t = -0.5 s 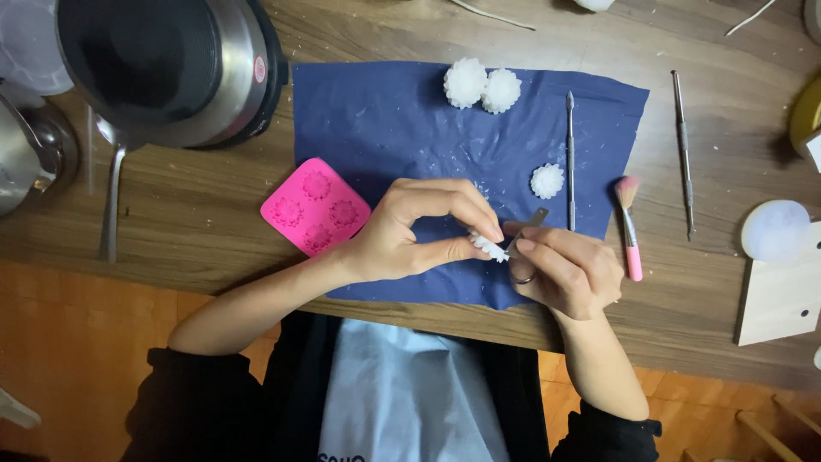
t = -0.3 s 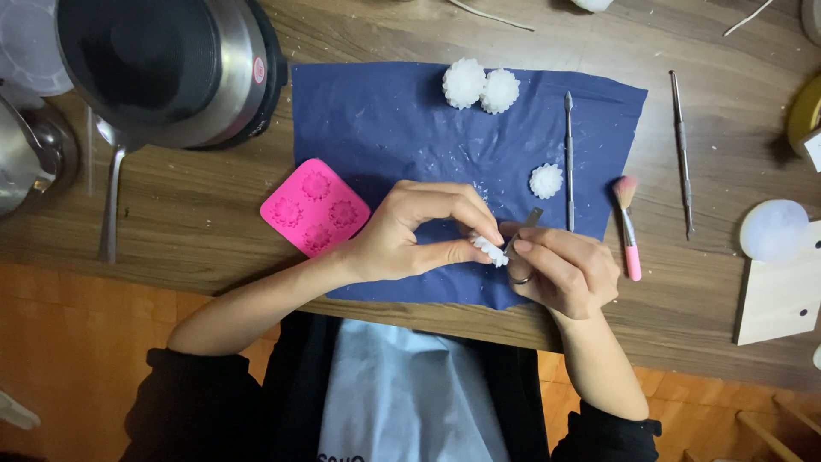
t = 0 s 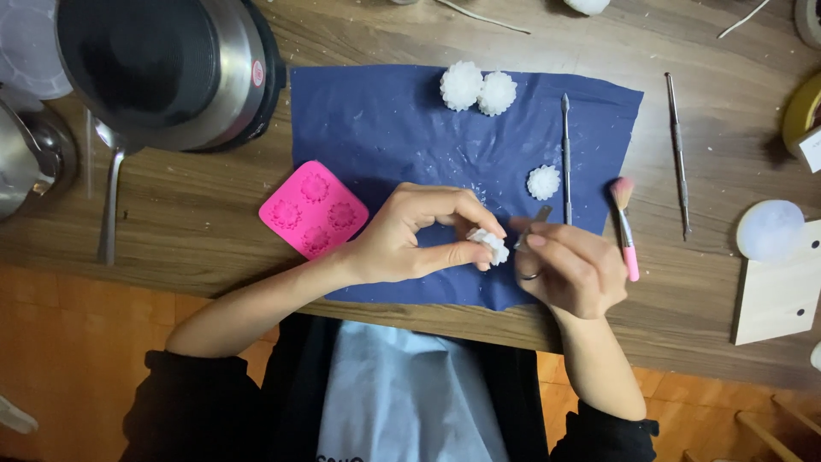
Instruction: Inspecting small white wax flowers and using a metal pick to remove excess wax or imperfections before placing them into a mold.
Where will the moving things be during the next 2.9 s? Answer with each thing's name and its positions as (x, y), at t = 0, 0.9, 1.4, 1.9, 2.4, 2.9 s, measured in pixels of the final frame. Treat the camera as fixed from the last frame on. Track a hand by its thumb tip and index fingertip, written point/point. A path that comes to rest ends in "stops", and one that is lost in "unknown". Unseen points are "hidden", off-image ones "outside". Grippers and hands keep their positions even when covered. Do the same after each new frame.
right hand: (527, 226)/(530, 238) (521, 226)/(518, 236) (519, 229)/(519, 238) (520, 230)/(519, 243) (532, 228)/(516, 244) (537, 248)/(527, 238)

